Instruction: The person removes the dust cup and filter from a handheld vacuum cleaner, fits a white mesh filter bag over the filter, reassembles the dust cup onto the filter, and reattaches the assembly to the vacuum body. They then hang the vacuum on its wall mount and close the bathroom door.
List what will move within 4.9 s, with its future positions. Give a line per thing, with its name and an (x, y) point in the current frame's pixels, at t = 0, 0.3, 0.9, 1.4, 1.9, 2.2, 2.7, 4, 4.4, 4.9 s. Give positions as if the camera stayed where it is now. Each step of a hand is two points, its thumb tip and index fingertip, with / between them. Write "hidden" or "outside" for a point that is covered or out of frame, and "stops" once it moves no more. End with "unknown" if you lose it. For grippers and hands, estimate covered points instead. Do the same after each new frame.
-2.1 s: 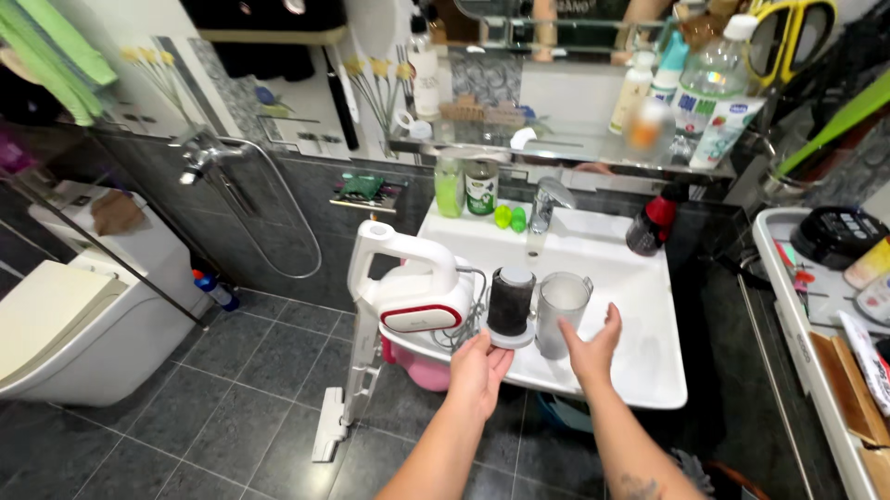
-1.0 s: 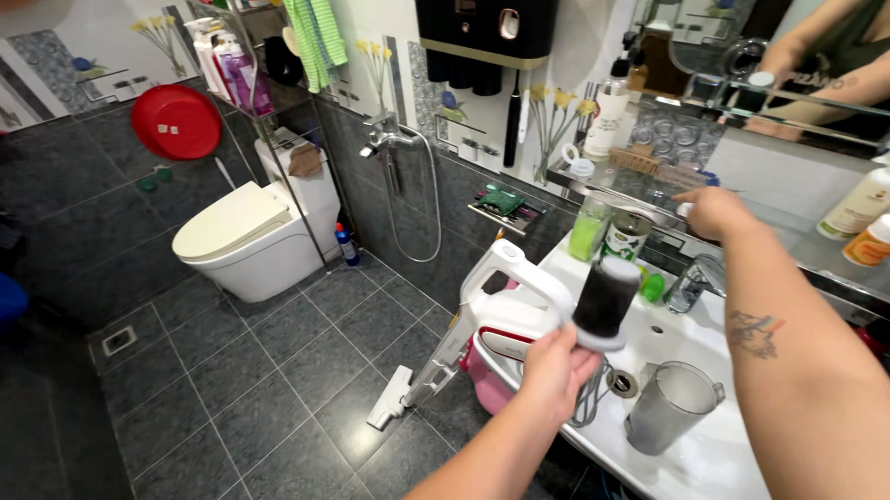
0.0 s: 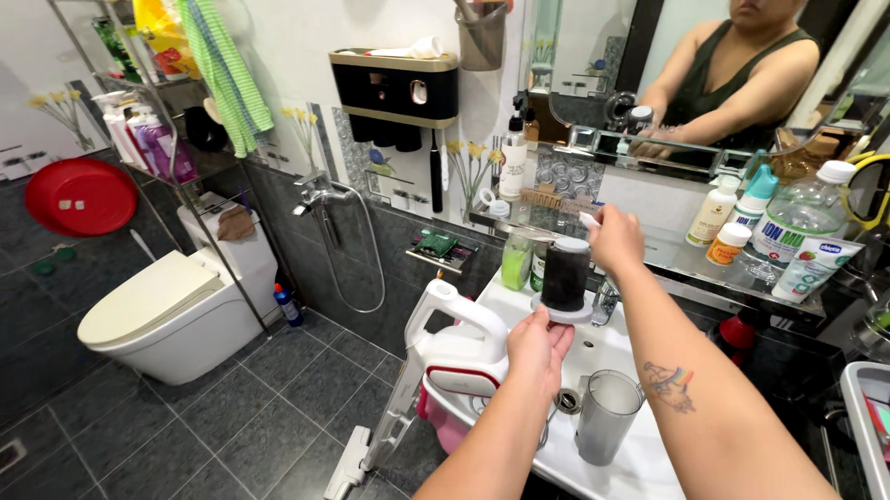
black cylindrical vacuum filter with grey rim: (565, 279) (506, 275) (277, 364) (267, 420) (257, 439) (242, 455) (253, 457) (257, 426) (264, 421) (269, 423)
white mesh filter bag: (588, 219) (524, 223) (340, 372) (307, 425) (298, 468) (287, 482) (293, 483) (307, 456) (318, 447) (296, 465)
left hand: (539, 307)/(551, 307) (482, 309)/(494, 305) (276, 407)/(294, 398) (264, 459)/(279, 448) (250, 482)/(265, 471) (235, 495)/(249, 484) (247, 499)/(257, 491) (245, 466)/(261, 454) (253, 463)/(267, 450) (259, 469)/(268, 459)
right hand: (589, 223)/(596, 217) (523, 229)/(527, 219) (338, 375)/(340, 370) (304, 433)/(304, 429) (290, 481)/(296, 475) outside outside (309, 447)/(312, 432) (317, 442)/(308, 438) (298, 472)/(292, 472)

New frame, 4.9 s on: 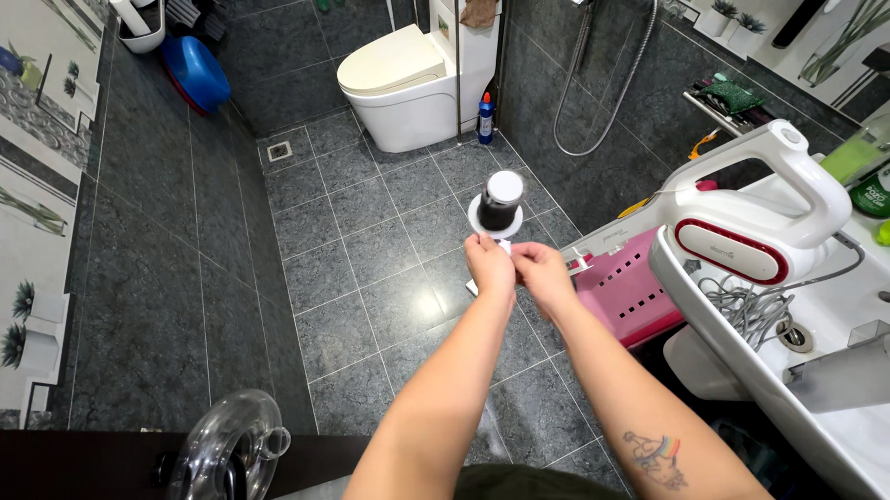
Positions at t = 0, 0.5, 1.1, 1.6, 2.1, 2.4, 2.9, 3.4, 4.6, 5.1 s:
black cylindrical vacuum filter with grey rim: (499, 204) (484, 209) (494, 206) (500, 204) (492, 204) (482, 210) (518, 219) (521, 238) (545, 260) (537, 267)
white mesh filter bag: (505, 247) (506, 257) (513, 256) (524, 260) (532, 265) (535, 273) (536, 253) (537, 249) (543, 259) (537, 267)
left hand: (482, 234)/(486, 231) (468, 233)/(470, 234) (476, 230)/(483, 232) (483, 224)/(504, 228) (482, 222)/(502, 218) (469, 227)/(485, 225) (489, 221)/(489, 224) (499, 225)/(498, 224) (526, 232)/(540, 229) (522, 237)/(535, 237)
right hand: (510, 252)/(504, 250) (505, 260)/(501, 264) (520, 249)/(516, 254) (537, 243)/(523, 243) (551, 237)/(529, 241) (564, 234)/(540, 249) (569, 211)/(564, 217) (559, 204)/(558, 212) (559, 220)/(557, 227) (553, 245)/(555, 252)

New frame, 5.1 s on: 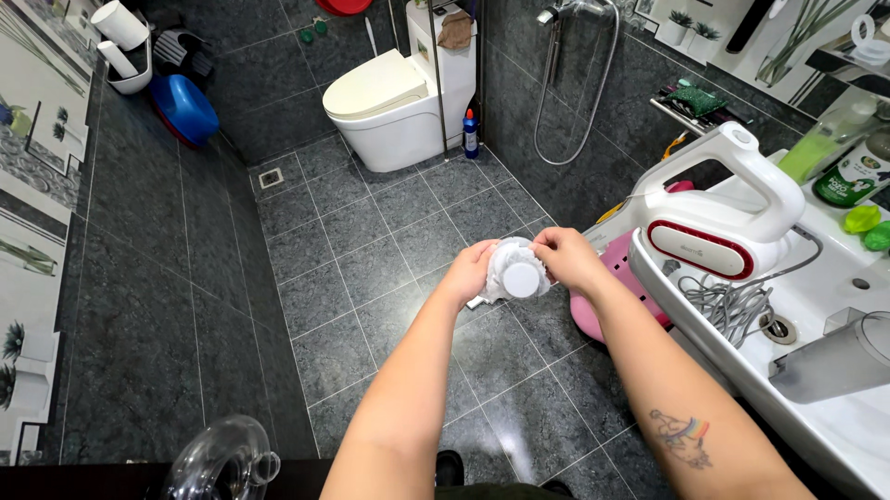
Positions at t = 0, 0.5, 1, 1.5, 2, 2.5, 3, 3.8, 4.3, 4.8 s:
black cylindrical vacuum filter with grey rim: (516, 271) (504, 258) (499, 270) (507, 256) (504, 250) (494, 244) (502, 240) (519, 239) (500, 241) (532, 222)
white mesh filter bag: (516, 271) (503, 271) (501, 271) (508, 256) (504, 240) (497, 245) (502, 239) (520, 238) (501, 234) (531, 215)
left hand: (498, 243)/(512, 242) (488, 243)/(490, 241) (480, 247)/(491, 235) (496, 257)/(500, 254) (489, 244)/(506, 246) (474, 242)/(494, 238) (472, 236)/(498, 234) (478, 238)/(493, 235) (495, 224)/(485, 246) (528, 219)/(531, 242)
right hand: (530, 248)/(532, 256) (528, 248)/(531, 247) (533, 249)/(533, 255) (537, 235)/(538, 245) (528, 245)/(522, 249) (525, 251)/(522, 263) (521, 245)/(519, 247) (546, 236)/(538, 233) (546, 237)/(553, 252) (537, 244)/(535, 250)

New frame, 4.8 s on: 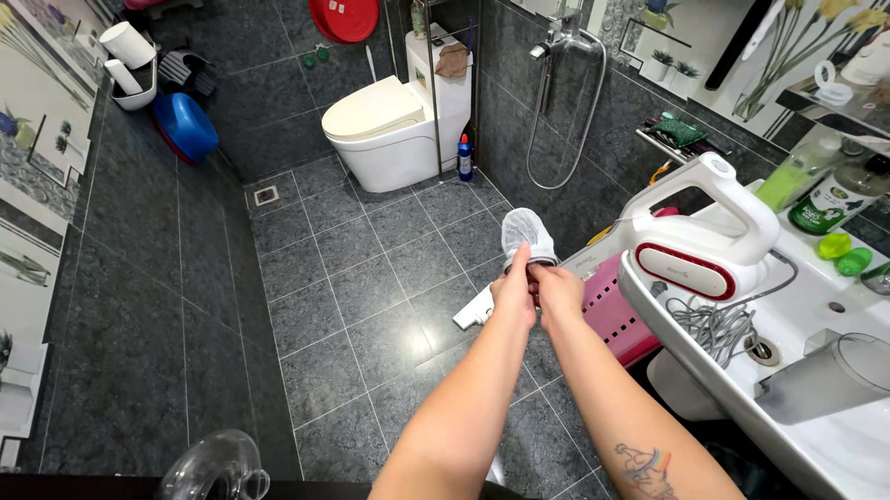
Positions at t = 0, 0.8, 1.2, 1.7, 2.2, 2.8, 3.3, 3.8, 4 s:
black cylindrical vacuum filter with grey rim: (527, 242) (522, 241) (530, 241) (545, 259) (619, 299) (838, 404) (869, 400) (864, 406) (862, 406)
white mesh filter bag: (526, 235) (519, 236) (527, 235) (539, 251) (614, 292) (827, 392) (854, 385) (848, 392) (845, 393)
translucent grey dust cup: (825, 379) (825, 379) (825, 379) (825, 379) (825, 379) (825, 379) (825, 379) (831, 412) (830, 414)
left hand: (523, 238)/(526, 261) (520, 247)/(533, 262) (525, 240)/(535, 264) (540, 246)/(564, 257) (580, 267)/(597, 304) (791, 379)/(786, 384) (826, 412)/(827, 321) (821, 432)/(815, 360) (820, 434)/(818, 360)
right hand: (531, 263)/(529, 269) (537, 258)/(534, 261) (543, 259)/(541, 264) (555, 283)/(558, 277) (633, 314)/(639, 317) (861, 423)/(859, 431) outside stops

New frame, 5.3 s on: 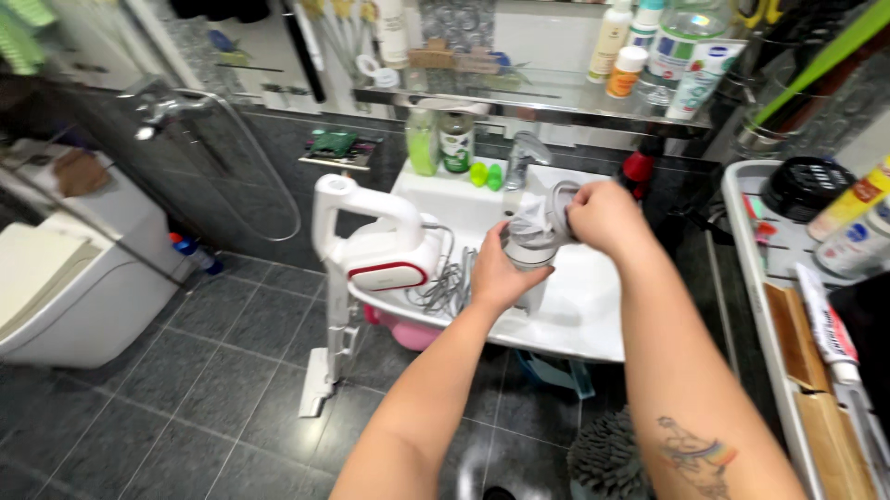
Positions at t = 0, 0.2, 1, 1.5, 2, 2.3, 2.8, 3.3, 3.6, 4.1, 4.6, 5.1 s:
black cylindrical vacuum filter with grey rim: (545, 219) (525, 208) (315, 284) (270, 337) (261, 336) (254, 337) (216, 361) (204, 375) (204, 381) (196, 378) (174, 390) (207, 363)
white mesh filter bag: (533, 222) (517, 215) (316, 294) hidden hidden hidden hidden hidden hidden hidden hidden hidden
translucent grey dust cup: (528, 271) (507, 280) (259, 418) (198, 463) (191, 456) (166, 459) (153, 481) (157, 492) (162, 491) outside (122, 491) (155, 460)
left hand: (549, 271)/(502, 221) (535, 272)/(474, 220) (343, 333)/(264, 283) (281, 364)/(188, 315) (276, 364)/(189, 321) (267, 364)/(176, 325) (222, 390)/(162, 321) (205, 405)/(180, 324) (206, 404)/(185, 324) (194, 400)/(153, 319) (180, 396)/(158, 360) (216, 367)/(184, 342)
right hand: (570, 207)/(575, 211) (549, 189)/(554, 192) (304, 264)/(315, 257) (252, 316)/(267, 305) (253, 312)/(271, 305) (245, 314)/(261, 310) (201, 335)/(209, 333) (190, 356)/(201, 354) (195, 361)/(199, 363) (190, 358)/(191, 355) (188, 361)/(181, 353) (219, 383)/(200, 289)

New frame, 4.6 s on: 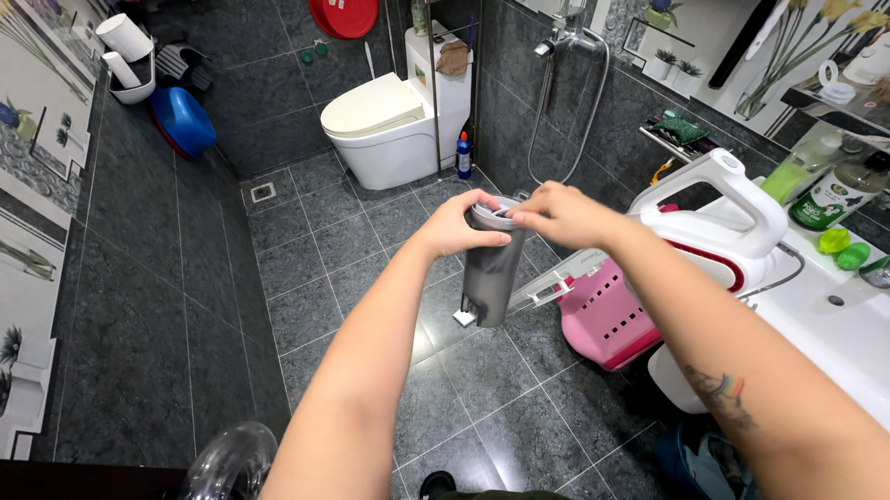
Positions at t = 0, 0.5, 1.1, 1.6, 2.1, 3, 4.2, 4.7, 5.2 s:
black cylindrical vacuum filter with grey rim: (495, 236) (520, 235) (657, 285) (732, 326) (733, 328) (713, 308) (531, 236) hidden hidden
translucent grey dust cup: (491, 267) (515, 264) (638, 314) (698, 347) (701, 347) (688, 325) (534, 243) (551, 234) (522, 213)
white and red stick vacuum cleaner: (704, 233) (704, 233) (704, 233) (704, 233) (713, 234) (667, 206) (496, 152) (506, 134) (522, 127)
left hand: (502, 242)/(497, 211) (531, 241)/(515, 211) (669, 300)/(659, 233) (739, 286)/(719, 249) (722, 225)/(764, 210) (656, 191)/(674, 187) (481, 134)/(488, 118) (492, 122)/(499, 107) (506, 115)/(514, 99)
right hand: (519, 225)/(512, 217) (515, 253)/(553, 184) (633, 320)/(664, 276) (692, 338)/(733, 318) (695, 337)/(741, 332) (673, 323)/(722, 304) (525, 271)/(561, 230) (525, 247)/(554, 199) (513, 236)/(546, 196)

